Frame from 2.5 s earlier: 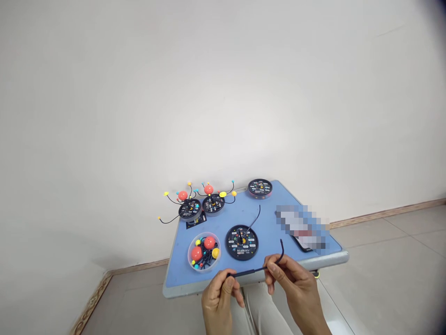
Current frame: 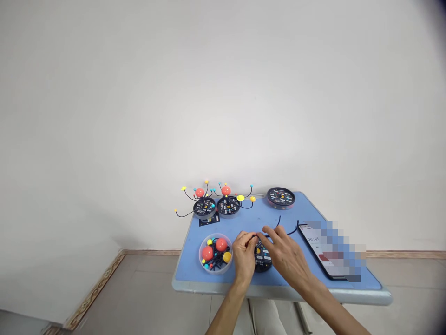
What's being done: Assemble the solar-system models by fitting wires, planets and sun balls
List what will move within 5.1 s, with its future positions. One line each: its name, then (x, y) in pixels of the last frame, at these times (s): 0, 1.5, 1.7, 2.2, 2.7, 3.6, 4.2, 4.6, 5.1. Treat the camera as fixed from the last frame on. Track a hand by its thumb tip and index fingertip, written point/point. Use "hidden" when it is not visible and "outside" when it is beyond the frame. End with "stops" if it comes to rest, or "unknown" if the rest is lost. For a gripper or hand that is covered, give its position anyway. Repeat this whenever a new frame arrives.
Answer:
curved black wire arm with connector: (280, 235) (269, 234) stops
curved black wire arm with connector: (278, 223) (243, 219) (241, 220) (242, 225) stops
left hand: (256, 234)/(262, 237) (251, 224)/(251, 233) (249, 222)/(248, 231) (250, 224)/(248, 233) (253, 227)/(251, 236) (208, 253)/(216, 250) (205, 264)/(210, 254) (203, 265)/(210, 255) (210, 256)/(218, 258)
right hand: (273, 239)/(258, 238) (254, 237)/(258, 248) (257, 241)/(254, 238) (257, 240)/(252, 239) (259, 244)/(256, 249) (260, 251)/(257, 245) (210, 247)/(212, 245) (213, 244)/(213, 246) (217, 243)/(222, 251)

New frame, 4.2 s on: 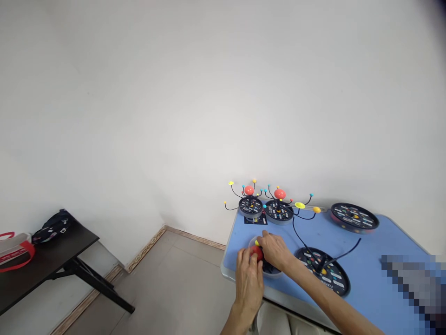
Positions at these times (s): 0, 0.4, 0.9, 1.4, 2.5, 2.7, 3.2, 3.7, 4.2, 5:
curved black wire: hidden hidden (284, 240) (314, 269) (303, 265) (302, 262) (305, 258) (316, 263) (333, 271) (354, 287)
black plastic connector sleeve: hidden hidden hidden (261, 239) (293, 282) (300, 287) (285, 264) (287, 265) (302, 269) (313, 283)
left hand: (256, 261)/(261, 253) (254, 261)/(261, 254) (260, 255)/(269, 260) (263, 240)/(266, 241) (289, 254)/(292, 261) (295, 256)/(296, 261) (278, 253)/(275, 246) (275, 263)/(269, 257) (289, 269)/(280, 260) (302, 286)/(296, 274)
right hand: (259, 246)/(260, 245) (262, 244)/(262, 245) (281, 245)/(284, 254) (315, 270)/(312, 278) (303, 265)/(294, 263) (305, 259)/(296, 271) (311, 255)/(302, 265) (323, 261)/(310, 263) (342, 268)/(326, 267) (366, 286)/(353, 287)

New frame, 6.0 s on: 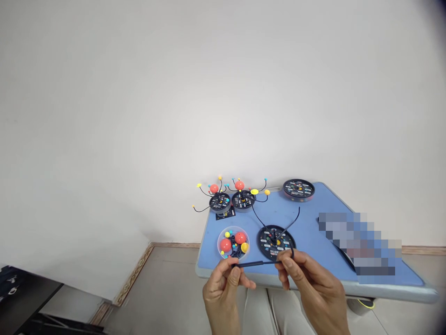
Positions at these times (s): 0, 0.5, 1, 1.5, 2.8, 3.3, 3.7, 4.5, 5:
curved black wire: (279, 262) (280, 262) (278, 261) (281, 263) (276, 261) (276, 261) (279, 266) (308, 239) (312, 242)
black plastic connector sleeve: (250, 264) (251, 264) (253, 264) (255, 266) (262, 270) (262, 269) (266, 272) (281, 235) (279, 232)
left hand: (235, 264)/(236, 260) (237, 264)/(236, 259) (239, 265)/(238, 260) (243, 268)/(242, 262) (253, 276)/(254, 268) (254, 277)/(254, 268) (255, 276)/(257, 270) (277, 231)/(280, 232) (273, 233)/(273, 225)
right hand: (286, 258)/(279, 263) (285, 257)/(280, 262) (283, 255)/(278, 261) (282, 256)/(277, 261) (275, 257)/(271, 263) (276, 257)/(272, 266) (278, 260)/(274, 269) (299, 240)/(280, 237) (294, 232)/(290, 242)

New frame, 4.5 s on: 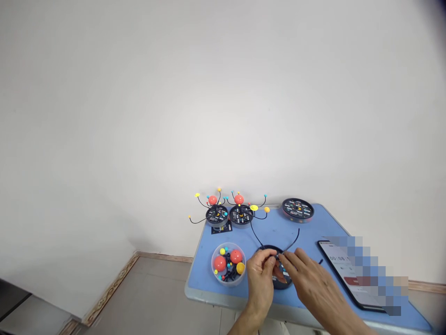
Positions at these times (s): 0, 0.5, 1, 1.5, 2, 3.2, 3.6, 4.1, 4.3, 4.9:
curved black wire: (310, 265) (313, 269) (316, 272) (319, 274) (308, 276) stops
black plastic connector sleeve: (280, 258) (276, 252) (276, 252) (276, 257) hidden hidden hidden hidden hidden (279, 272)
short curved black wire: hidden hidden hidden hidden hidden (241, 258) (248, 260) (255, 260) (250, 266) (249, 281)
black plastic connector sleeve: hidden hidden hidden hidden hidden hidden hidden (231, 254) (229, 264) (235, 287)
left hand: (276, 253)/(279, 254) (272, 254)/(272, 245) (271, 256)/(281, 254) (272, 263)/(280, 259) (224, 270)/(228, 264) (226, 266)/(232, 270) (230, 266)/(235, 263) (224, 262)/(229, 265) (228, 269)/(230, 271) (231, 289)/(232, 289)
right hand: (299, 265)/(279, 259) (293, 255)/(289, 266) (291, 259)/(284, 266) (290, 261)/(283, 269) (254, 264)/(253, 272) (239, 252)/(243, 262) (247, 257)/(249, 262) (254, 254)/(255, 262) (251, 259)/(252, 268) (252, 275)/(246, 274)

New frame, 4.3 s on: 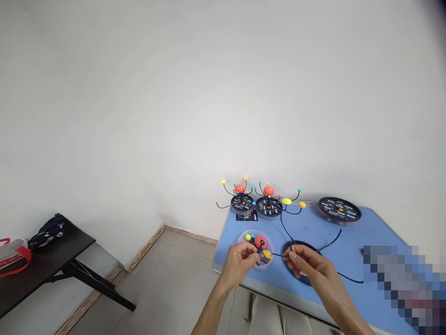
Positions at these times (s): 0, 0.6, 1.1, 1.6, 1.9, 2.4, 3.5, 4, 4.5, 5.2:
short curved black wire: (284, 256) (285, 269) (277, 284) (277, 285) (275, 288) (265, 292) (262, 290) (264, 296) (274, 299) (284, 287)
black plastic connector sleeve: (259, 249) (269, 271) (256, 285) (247, 287) (244, 281) (243, 282) (243, 292) (244, 296) stops
left hand: (258, 253)/(259, 256) (265, 272)/(265, 272) (263, 286)/(264, 283) (250, 283)/(249, 266) (246, 288)/(249, 277) (247, 290)/(251, 288) (243, 290)/(250, 295) (244, 295)/(251, 299) (251, 298)/(256, 296) (247, 307)/(246, 296)
right hand: (288, 249)/(286, 258) (290, 264)/(281, 262) (279, 280)/(271, 280) (285, 279)/(277, 278) (279, 282)/(272, 283) (268, 285)/(262, 291) (285, 301)/(274, 283) (284, 305)/(275, 291) (273, 295)/(269, 306) (284, 285)/(277, 287)

